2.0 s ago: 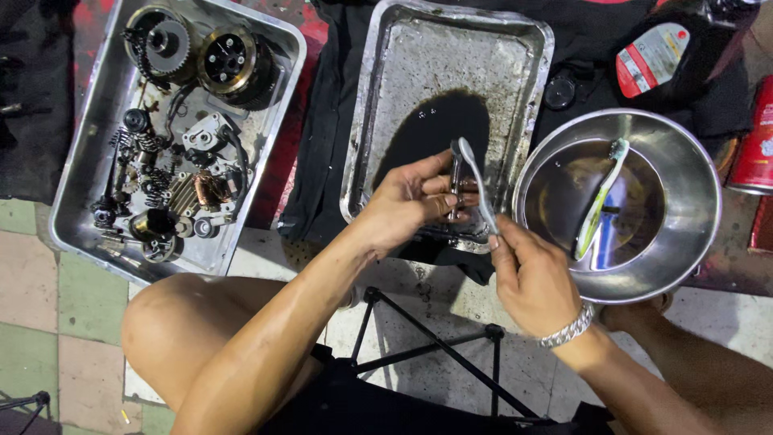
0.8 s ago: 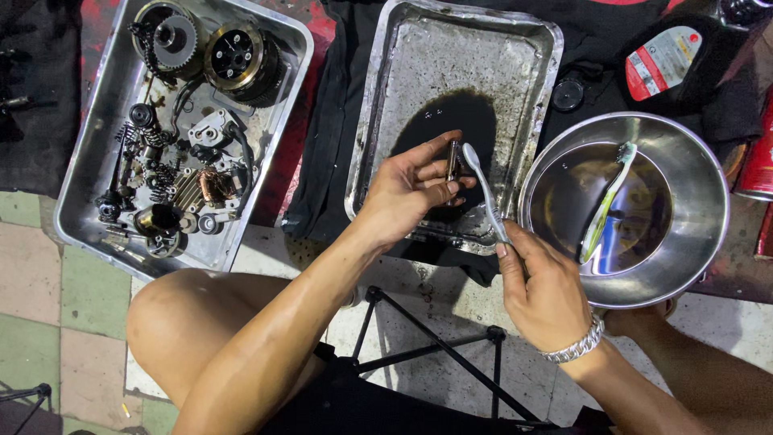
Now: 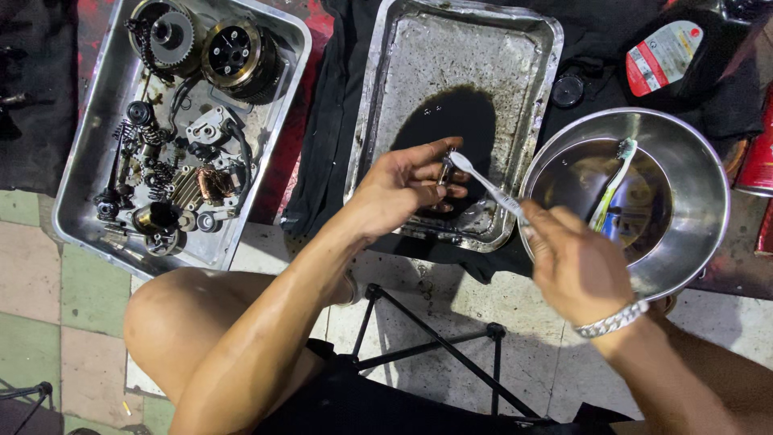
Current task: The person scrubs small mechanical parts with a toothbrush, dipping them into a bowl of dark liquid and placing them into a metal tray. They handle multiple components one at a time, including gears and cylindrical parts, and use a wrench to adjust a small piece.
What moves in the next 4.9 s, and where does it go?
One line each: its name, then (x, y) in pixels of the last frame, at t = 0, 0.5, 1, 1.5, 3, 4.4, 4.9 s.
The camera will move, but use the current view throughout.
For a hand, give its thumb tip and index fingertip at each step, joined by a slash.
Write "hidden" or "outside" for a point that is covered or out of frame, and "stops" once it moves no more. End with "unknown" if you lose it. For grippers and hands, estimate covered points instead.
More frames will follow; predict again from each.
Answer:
grey-white toothbrush: (499, 196) (508, 196) (499, 203) (513, 205) (489, 209) (470, 203) (482, 192)
small cylindrical metal pin: (446, 169) (446, 164) (447, 165) (450, 203) (447, 144) (441, 157) (451, 168)
left hand: (441, 195)/(459, 138) (439, 191)/(459, 134) (441, 195)/(458, 134) (437, 230)/(476, 180) (447, 179)/(448, 114) (449, 188)/(445, 133) (449, 197)/(452, 143)
right hand: (531, 234)/(519, 209) (551, 227)/(539, 204) (544, 234)/(528, 206) (561, 204)/(536, 195) (498, 233)/(477, 216) (487, 241)/(488, 214) (494, 231)/(497, 203)

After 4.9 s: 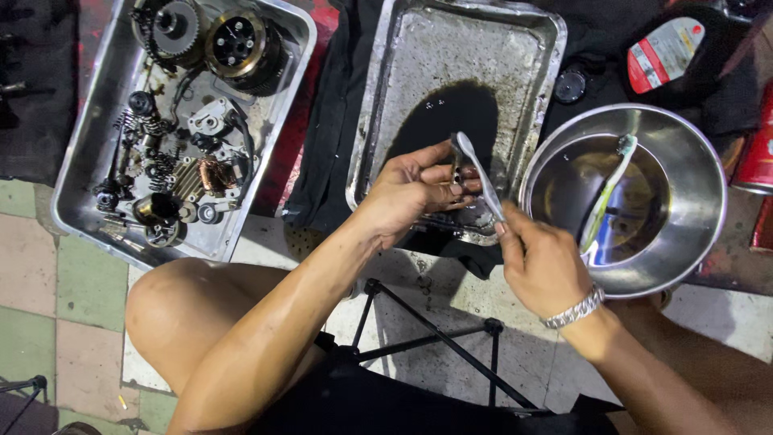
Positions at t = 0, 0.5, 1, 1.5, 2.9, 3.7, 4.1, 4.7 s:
grey-white toothbrush: (487, 188) (484, 185) (482, 192) (473, 200) (476, 199) (494, 183) (484, 190) (493, 187)
left hand: (453, 193)/(458, 139) (453, 184)/(455, 136) (447, 182)/(455, 137) (445, 177)/(451, 135) (445, 169)/(446, 132) (456, 180)/(463, 138) (454, 182)/(457, 136) (449, 174)/(455, 137)
right hand: (498, 228)/(501, 200) (496, 227)/(498, 201) (496, 235)/(497, 208) (483, 238)/(486, 211) (488, 242)/(489, 213) (500, 230)/(505, 201) (493, 237)/(500, 209) (499, 229)/(504, 202)

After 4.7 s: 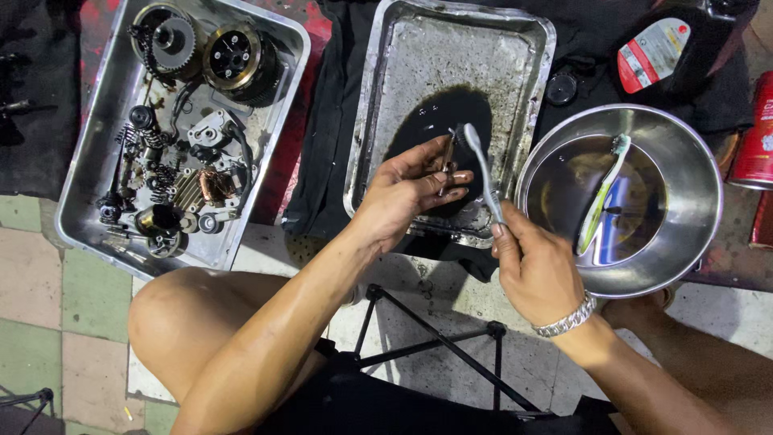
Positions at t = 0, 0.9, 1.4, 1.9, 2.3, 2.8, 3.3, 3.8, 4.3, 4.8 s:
grey-white toothbrush: (488, 187) (473, 198) (478, 201) (474, 218) (466, 214) (456, 230) (459, 220) (486, 196) (482, 196) (480, 209)
left hand: (444, 176)/(449, 139) (441, 172)/(451, 136) (441, 173)/(447, 134) (447, 181)/(449, 138) (449, 187)/(447, 141) (443, 184)/(439, 142) (445, 187)/(444, 146) (444, 168)/(442, 140) (428, 170)/(447, 144) (430, 177)/(446, 151)
right hand: (496, 228)/(499, 201) (485, 242)/(488, 213) (485, 241)/(490, 215) (471, 246)/(466, 222) (463, 247)/(457, 221) (454, 260)/(456, 234) (456, 256)/(457, 229) (483, 243)/(485, 215) (484, 243)/(492, 215) (484, 249)/(490, 221)

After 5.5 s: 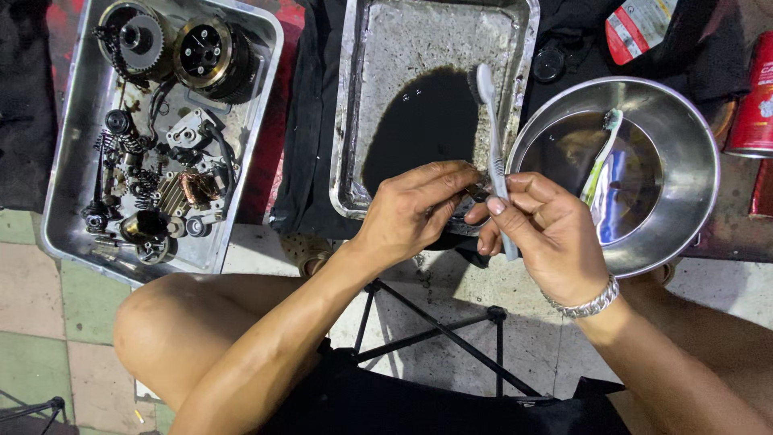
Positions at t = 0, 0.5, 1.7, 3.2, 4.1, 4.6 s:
grey-white toothbrush: (495, 160) (490, 163) (486, 175) (476, 181) (466, 173) (483, 150)
small cylindrical metal pin: (476, 191) (477, 196) (439, 142) (436, 161) (423, 142) (430, 125)
left hand: (454, 198)/(475, 174) (457, 199)/(478, 174) (441, 157)/(435, 130) (439, 173)/(435, 154) (424, 149)/(424, 136) (422, 132)/(432, 127)
right hand: (495, 202)/(483, 189) (490, 207)/(488, 196) (499, 216)/(490, 205) (487, 212)/(491, 198) (481, 210)/(483, 181) (499, 198)/(498, 168)

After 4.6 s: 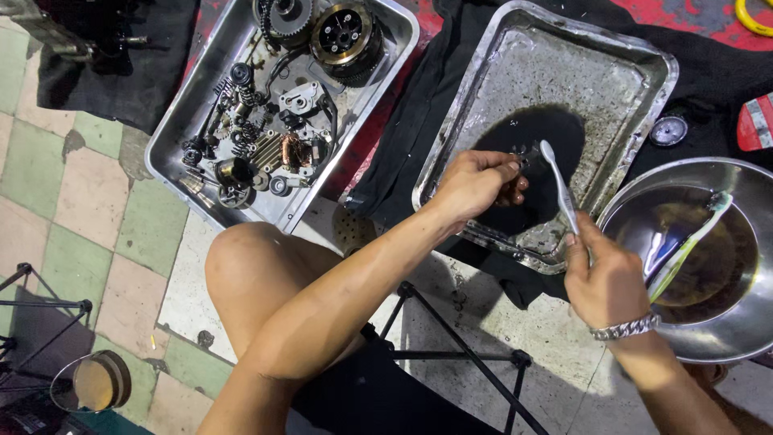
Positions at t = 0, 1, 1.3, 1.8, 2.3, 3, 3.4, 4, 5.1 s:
grey-white toothbrush: (564, 197) (559, 199) (574, 192) (572, 198) (614, 191) (612, 206) (615, 209) (635, 218) (677, 229)
small cylindrical metal pin: (521, 161) (527, 152) (547, 159) (537, 157) (527, 146) (484, 152) (503, 160) (485, 150) (511, 184)
left hand: (513, 165)/(520, 163) (531, 169)/(533, 152) (533, 175)/(535, 165) (514, 150)/(516, 167) (503, 134)/(510, 167) (484, 160)/(484, 150) (493, 169)/(484, 165) (487, 149)/(477, 126) (507, 175)/(507, 179)
right hand: (570, 244)/(573, 217) (569, 245)/(575, 218) (574, 236)/(576, 201) (560, 243)/(565, 215) (579, 233)/(584, 204) (565, 240)/(570, 218) (564, 242)/(566, 219) (562, 244)/(566, 220) (578, 239)/(581, 219)

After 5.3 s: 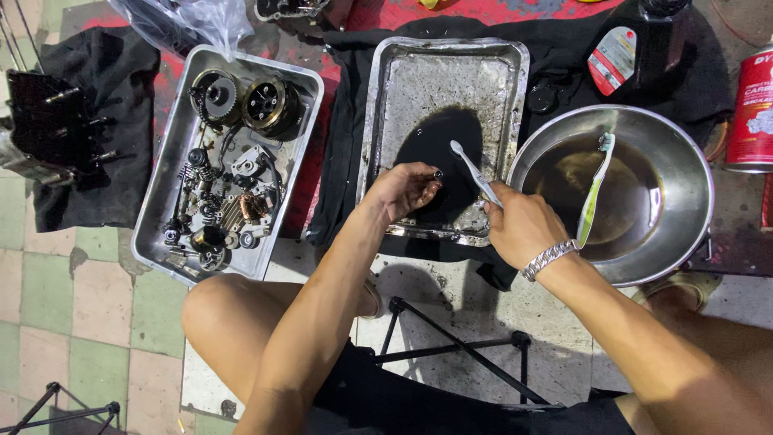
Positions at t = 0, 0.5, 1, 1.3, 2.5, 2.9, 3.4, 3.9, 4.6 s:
grey-white toothbrush: (477, 176) (476, 176) (475, 178) (473, 182) (449, 211) (444, 220) stops
green and white toothbrush: (594, 190) (594, 190) (594, 190) (594, 190) (594, 190) (594, 190) (591, 192) (605, 193) (608, 207)
small cylindrical metal pin: (435, 175) (433, 174) (431, 144) (429, 140) (420, 154) (453, 160) (521, 209) (540, 227) (522, 223)
left hand: (432, 170)/(430, 173) (432, 166)/(431, 174) (426, 145)/(424, 118) (428, 143)/(422, 112) (419, 151)/(406, 131) (453, 160)/(439, 135) (527, 215)/(519, 182) (555, 226)/(537, 192) (527, 219)/(522, 206)
right hand: (490, 205)/(491, 186) (488, 205)/(490, 188) (488, 207)/(489, 188) (485, 209)/(484, 194) (472, 226)/(479, 217) (574, 203)/(572, 184) (573, 240)/(568, 217) (618, 229)/(627, 210) (623, 247)/(632, 233)

